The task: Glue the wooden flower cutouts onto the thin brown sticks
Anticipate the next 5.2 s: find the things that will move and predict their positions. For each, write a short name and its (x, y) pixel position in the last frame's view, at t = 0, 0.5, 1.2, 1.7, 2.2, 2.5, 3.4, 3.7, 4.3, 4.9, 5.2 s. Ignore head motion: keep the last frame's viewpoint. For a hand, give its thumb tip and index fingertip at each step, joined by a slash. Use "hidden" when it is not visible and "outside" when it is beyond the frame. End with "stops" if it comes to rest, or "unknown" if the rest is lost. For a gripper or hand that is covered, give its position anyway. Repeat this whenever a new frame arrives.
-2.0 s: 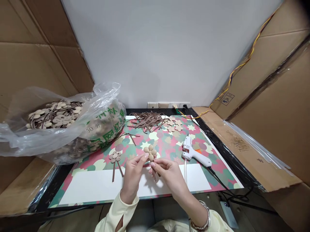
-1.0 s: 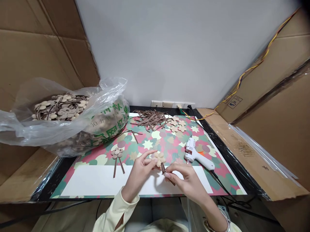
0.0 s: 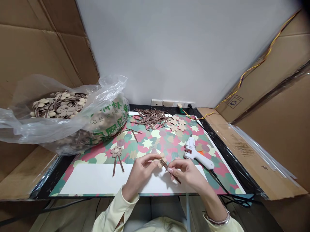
wooden flower with brown stems: (162, 162) (163, 162) (162, 165) (162, 165) (163, 163) (164, 165) (168, 167) (169, 165) (172, 163) (169, 163) (169, 165)
left hand: (159, 161)/(163, 158) (162, 161)/(163, 159) (161, 163)/(162, 160) (163, 165)/(160, 151) (164, 164)/(163, 168) (164, 167)/(163, 173) (168, 178)/(168, 177) (166, 170)/(168, 176) (160, 165)/(161, 171) (165, 164)/(167, 172) (165, 165)/(168, 173)
right hand: (168, 168)/(168, 174) (167, 168)/(167, 174) (167, 172)/(168, 185) (165, 168)/(166, 174) (166, 167)/(167, 174) (166, 165)/(167, 169) (167, 165)/(171, 168) (169, 164)/(171, 168) (171, 161)/(175, 169) (170, 162)/(167, 170) (170, 163)/(166, 172)

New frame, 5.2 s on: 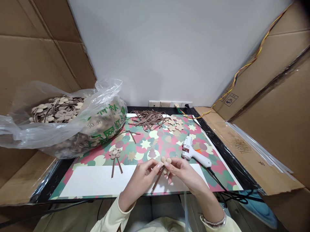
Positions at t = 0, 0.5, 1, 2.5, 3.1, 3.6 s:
wooden flower with brown stems: (166, 164) (164, 165) (165, 165) (157, 166) (158, 166) (157, 162)
left hand: (162, 164)/(164, 173) (161, 164)/(162, 174) (163, 167)/(164, 173) (159, 166)/(160, 173) (157, 173)/(160, 169) (145, 174)/(148, 176)
right hand: (166, 162)/(162, 171) (166, 161)/(165, 173) (165, 162)/(169, 175) (161, 164)/(163, 168) (160, 163)/(163, 167) (161, 159)/(163, 164)

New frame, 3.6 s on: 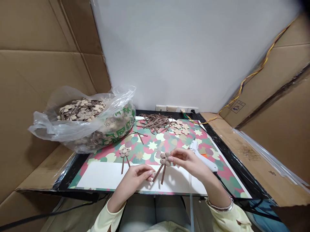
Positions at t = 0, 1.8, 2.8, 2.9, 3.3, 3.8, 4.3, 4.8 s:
wooden flower cutout: (177, 131) (177, 131) (177, 131) (177, 131) (177, 131) (177, 131) (175, 133) (163, 144)
left hand: (154, 171)/(156, 174) (97, 171)/(101, 183) (109, 170)/(106, 180) (109, 170)/(106, 180) (109, 171)/(107, 180) (111, 154)/(111, 152) (120, 156)/(121, 159) (123, 162)/(114, 175)
right hand: (170, 157)/(171, 162) (79, 90)/(84, 89) (145, 131)/(145, 132) (142, 130)/(141, 130) (143, 131)/(146, 135) (188, 132)/(185, 132) (179, 139)/(173, 140) (137, 132)/(139, 133)

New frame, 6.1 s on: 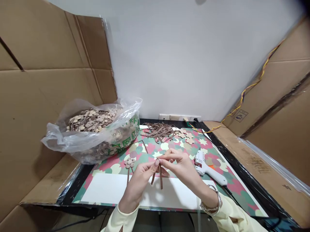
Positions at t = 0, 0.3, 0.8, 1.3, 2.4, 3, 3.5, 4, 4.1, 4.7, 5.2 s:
thin bent brown stick: (159, 165) (164, 167) (171, 170) (171, 167) (154, 163) (155, 159) (153, 162) (158, 165) (154, 166) (143, 171) (143, 171)
white hot glue gun: (205, 168) (205, 168) (205, 168) (205, 168) (205, 168) (205, 168) (205, 168) (205, 168) (205, 168) (205, 164) (223, 169)
left hand: (159, 161)/(167, 174) (167, 165)/(169, 183) (176, 167)/(180, 184) (174, 163)/(179, 171) (151, 174)/(153, 166) (146, 170)/(149, 163) (149, 164)/(152, 166) (157, 163)/(155, 170) (164, 159)/(163, 156) (169, 157)/(169, 158) (169, 156)/(169, 159)
right hand: (160, 160)/(157, 162) (167, 160)/(168, 168) (172, 161)/(174, 167) (174, 159)/(174, 166) (153, 158)/(155, 164) (164, 148)/(165, 152) (162, 160)/(162, 164) (171, 157)/(169, 154) (169, 161)/(168, 156) (213, 172)/(205, 164) (214, 170)/(208, 177)

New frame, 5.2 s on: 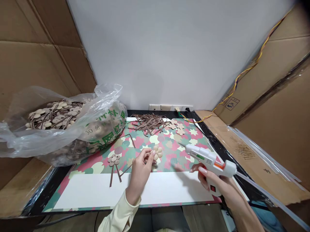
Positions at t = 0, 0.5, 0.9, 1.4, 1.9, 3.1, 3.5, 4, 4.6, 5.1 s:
white hot glue gun: (211, 164) (189, 172) (185, 172) (185, 173) (186, 173) (187, 177) (195, 174) (188, 176) (189, 176) (190, 179)
right hand: (202, 165)/(196, 172) (181, 178)/(187, 193) (178, 178)/(182, 188) (178, 178)/(185, 190) (179, 180)/(181, 192) (180, 183)/(188, 197) (186, 181)/(194, 200) (181, 183)/(181, 191) (181, 184)/(182, 192) (182, 186)/(186, 198)

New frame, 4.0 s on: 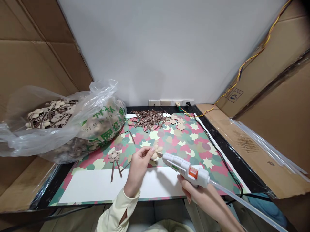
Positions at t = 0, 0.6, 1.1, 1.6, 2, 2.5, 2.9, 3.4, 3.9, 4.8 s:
wooden flower cutout: (157, 152) (157, 151) (157, 152) (157, 152) (156, 151) (156, 151) (155, 151) (155, 150) (154, 150) (129, 147)
white hot glue gun: (187, 170) (188, 171) (189, 173) (186, 170) (186, 171) (187, 172) (188, 172) (194, 175) (183, 167) (195, 142)
left hand: (155, 149)/(157, 151) (154, 149)/(156, 151) (153, 149)/(155, 151) (154, 149)/(155, 151) (154, 149)/(155, 151) (153, 148)/(155, 150) (153, 147)/(155, 150) (152, 148)/(153, 150) (153, 149)/(154, 150) (125, 148)/(126, 147)
right hand: (180, 177)/(180, 185) (180, 178)/(181, 187) (180, 180)/(185, 191) (179, 176)/(181, 180) (180, 178)/(184, 182) (181, 179)/(186, 183) (182, 179)/(184, 184) (185, 180)/(194, 194) (178, 176)/(191, 193) (202, 149)/(199, 144)

